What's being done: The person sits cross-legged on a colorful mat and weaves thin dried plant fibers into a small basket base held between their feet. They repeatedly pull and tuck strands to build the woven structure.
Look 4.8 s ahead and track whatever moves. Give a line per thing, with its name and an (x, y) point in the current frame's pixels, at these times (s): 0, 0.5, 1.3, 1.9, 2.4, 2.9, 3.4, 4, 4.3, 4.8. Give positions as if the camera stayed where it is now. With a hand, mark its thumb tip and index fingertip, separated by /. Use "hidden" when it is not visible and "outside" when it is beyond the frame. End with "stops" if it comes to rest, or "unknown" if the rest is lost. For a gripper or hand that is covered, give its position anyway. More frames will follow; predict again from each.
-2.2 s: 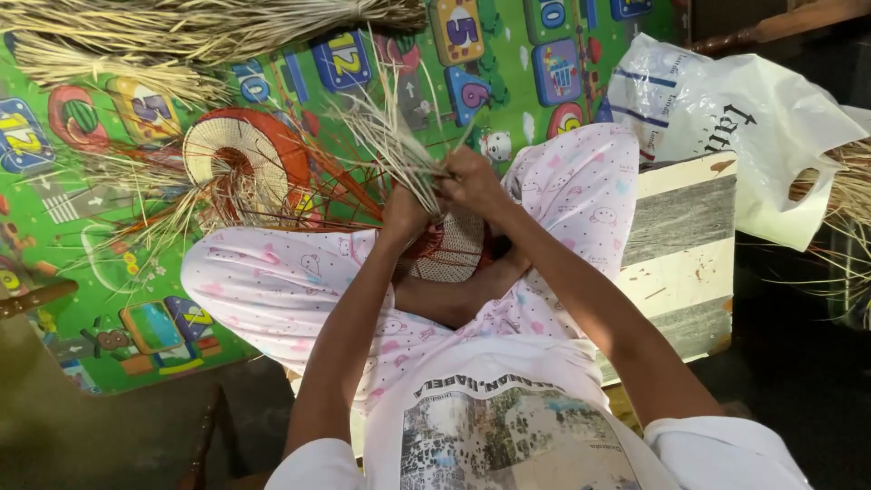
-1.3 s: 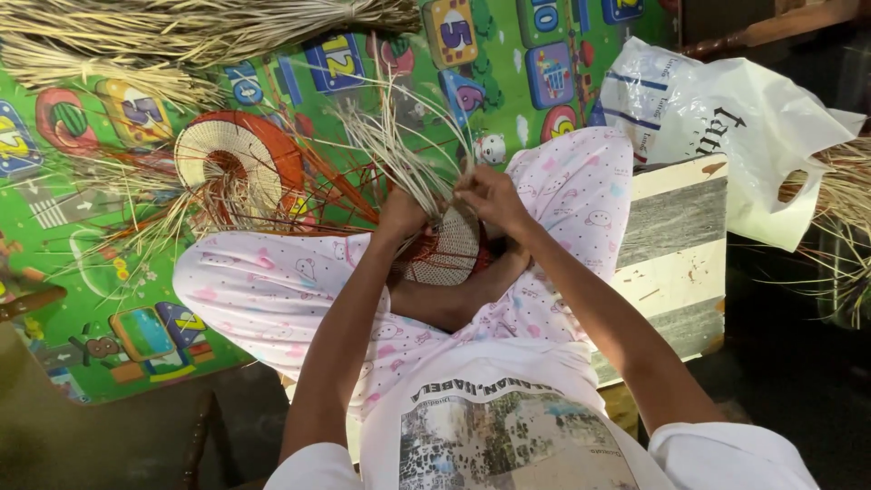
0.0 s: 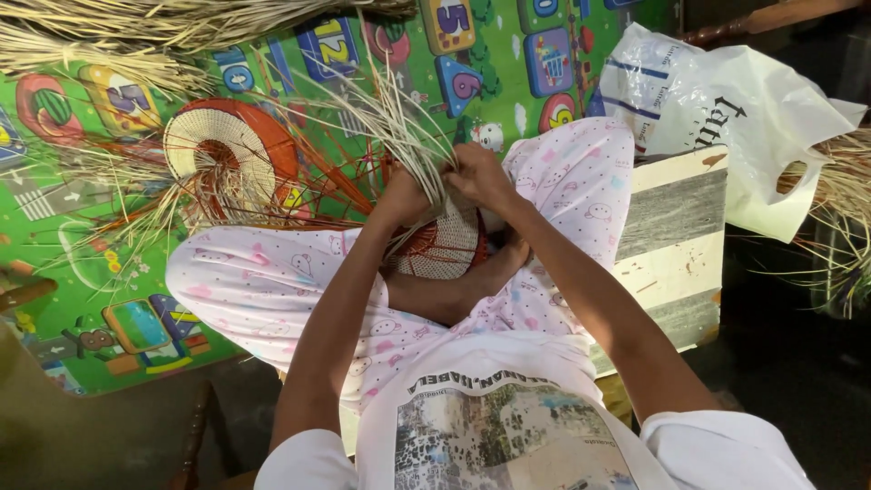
left hand: (452, 185)/(448, 174) (447, 196)/(445, 177) (435, 205)/(435, 184) (454, 187)/(445, 170) (457, 190)/(430, 173) (448, 193)/(445, 183) (454, 196)/(436, 184) (455, 188)/(439, 183) (401, 156)/(401, 159) (333, 89)/(339, 97)
right hand: (445, 174)/(444, 167) (450, 194)/(456, 198) (453, 194)/(459, 192) (436, 152)/(447, 156) (442, 170)/(447, 169) (448, 178)/(456, 170) (461, 187)/(462, 184) (448, 163)/(445, 161) (410, 192)/(420, 169) (473, 188)/(474, 183)

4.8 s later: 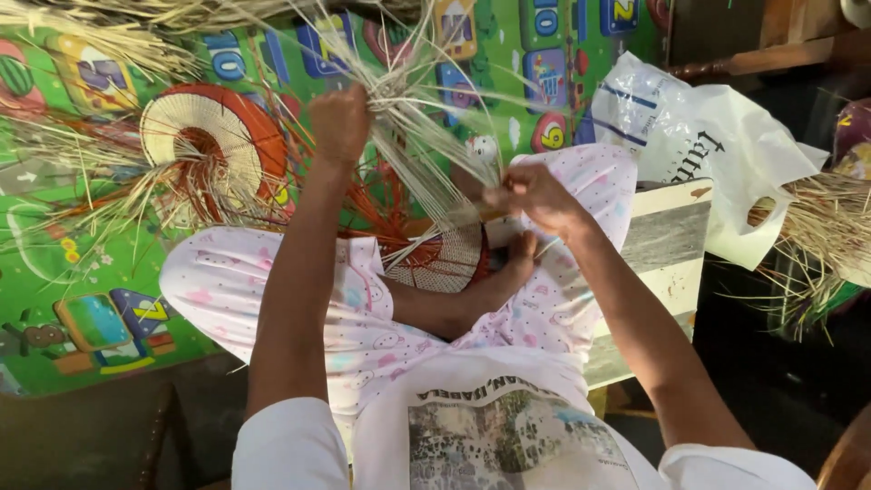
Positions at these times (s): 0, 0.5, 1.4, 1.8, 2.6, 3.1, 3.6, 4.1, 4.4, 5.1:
left hand: (348, 96)/(353, 105) (294, 42)/(280, 55) (443, 180)/(445, 178) (454, 204)/(455, 199) (456, 199)/(442, 188) (461, 184)/(450, 181) (445, 191)/(439, 179) (442, 194)/(435, 184) (474, 167)/(463, 188) (392, 234)/(384, 238)
right hand: (492, 212)/(493, 206) (575, 365)/(557, 367) (463, 175)/(463, 187) (525, 130)/(528, 138) (476, 183)/(469, 182) (489, 148)/(475, 166) (462, 184)/(457, 192) (460, 197)/(461, 204) (511, 112)/(499, 122) (429, 212)/(417, 207)

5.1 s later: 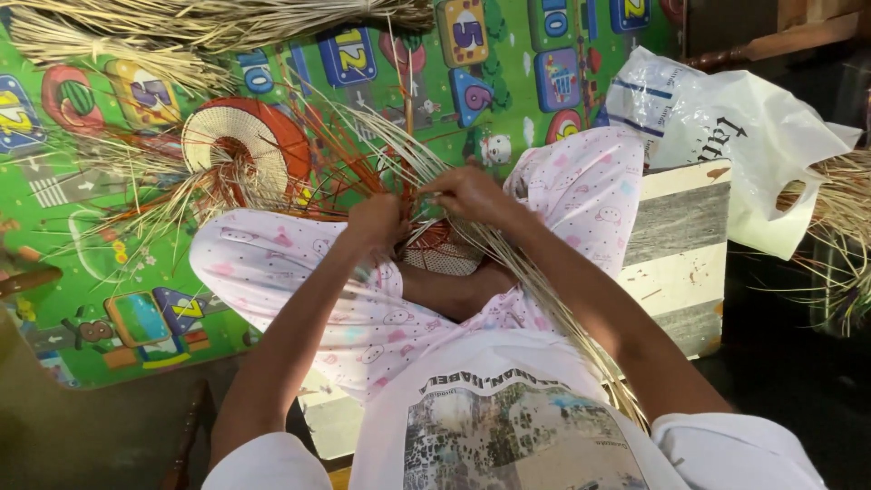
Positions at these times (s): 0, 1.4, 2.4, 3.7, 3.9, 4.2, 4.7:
red and cream woven basket base with loose fibers: (441, 240) (458, 246) (435, 262) (436, 247) (424, 257) (430, 261) (455, 251)
left hand: (403, 219)/(396, 223) (439, 262)/(427, 264) (509, 322)/(471, 302) (402, 245)/(403, 245) (397, 252)/(396, 254) (350, 249)/(350, 249) (302, 253)/(303, 257)
right hand: (438, 196)/(427, 191) (451, 184)/(442, 173) (487, 200)/(471, 191) (424, 182)/(428, 182) (412, 232)/(406, 219) (419, 271)/(418, 268) (424, 264)/(425, 264)

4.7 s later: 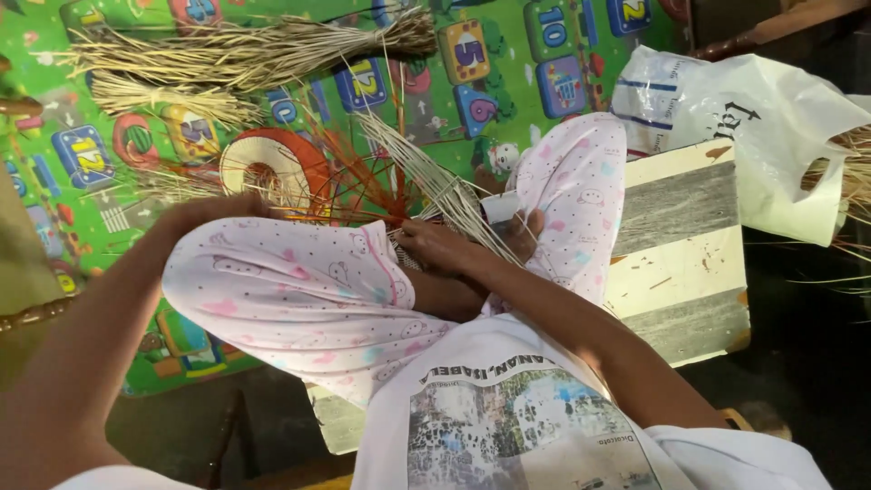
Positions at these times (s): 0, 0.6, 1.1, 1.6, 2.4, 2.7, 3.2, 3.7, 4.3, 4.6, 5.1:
red and cream woven basket base with loose fibers: (433, 234) (404, 227) (426, 231) (428, 223) (426, 215) (426, 227) stops
left hand: (286, 236)/(290, 242) (291, 376)/(284, 387) (414, 216)/(417, 201) (405, 142)/(409, 155) (421, 197)/(422, 194) (427, 198)/(425, 202) (424, 196)/(425, 195) (423, 197)/(423, 199) (434, 192)/(429, 185) stops
right hand: (403, 247)/(405, 248) (400, 182)/(409, 191) (415, 186)/(423, 184) (450, 178)/(448, 175) (452, 82)/(430, 90) (439, 200)/(430, 187) (426, 197)/(427, 188) (436, 199)/(440, 188) (433, 176)/(439, 174) (434, 191)/(436, 175) (436, 195)/(438, 184)

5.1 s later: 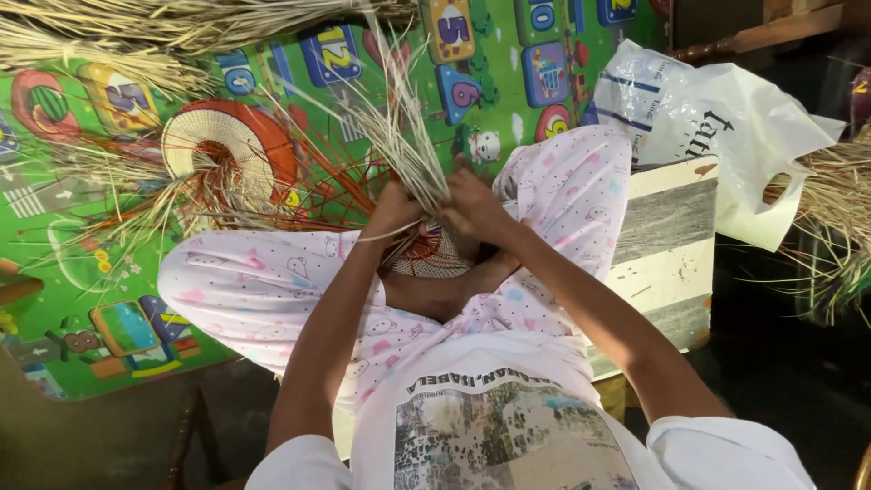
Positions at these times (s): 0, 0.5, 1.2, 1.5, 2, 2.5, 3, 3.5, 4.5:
left hand: (437, 209)/(434, 197) (435, 202)/(436, 202) (446, 197)/(435, 202) (437, 200)/(434, 204) (436, 200)/(428, 194) (433, 206)/(429, 206) (435, 200)/(432, 198) (438, 197)/(432, 199) (435, 190)/(439, 184)
right hand: (441, 207)/(443, 195) (443, 199)/(446, 186) (450, 190)/(457, 181) (441, 192)/(450, 185) (433, 175)/(444, 169) (434, 168)/(443, 169) (441, 184)/(443, 181) (464, 186)/(459, 180) (450, 192)/(460, 191)

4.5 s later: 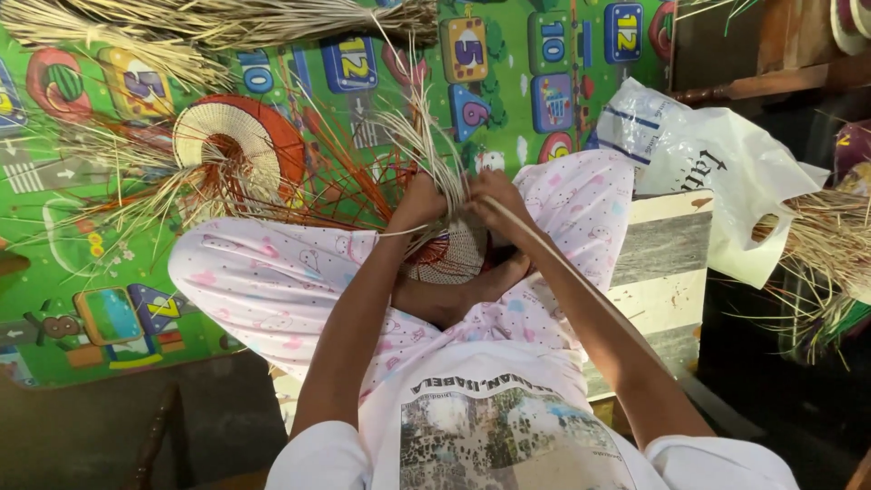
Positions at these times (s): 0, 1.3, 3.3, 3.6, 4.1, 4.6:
left hand: (449, 198)/(453, 192) (453, 196)/(447, 198) (253, 20)/(238, 16) (458, 161)/(454, 176) (448, 170)/(444, 180) (465, 198)/(468, 195)
right hand: (463, 201)/(473, 200) (474, 173)/(473, 184) (607, 397)/(573, 377) (628, 395)/(571, 378) (469, 181)/(464, 194) (494, 166)/(501, 181)

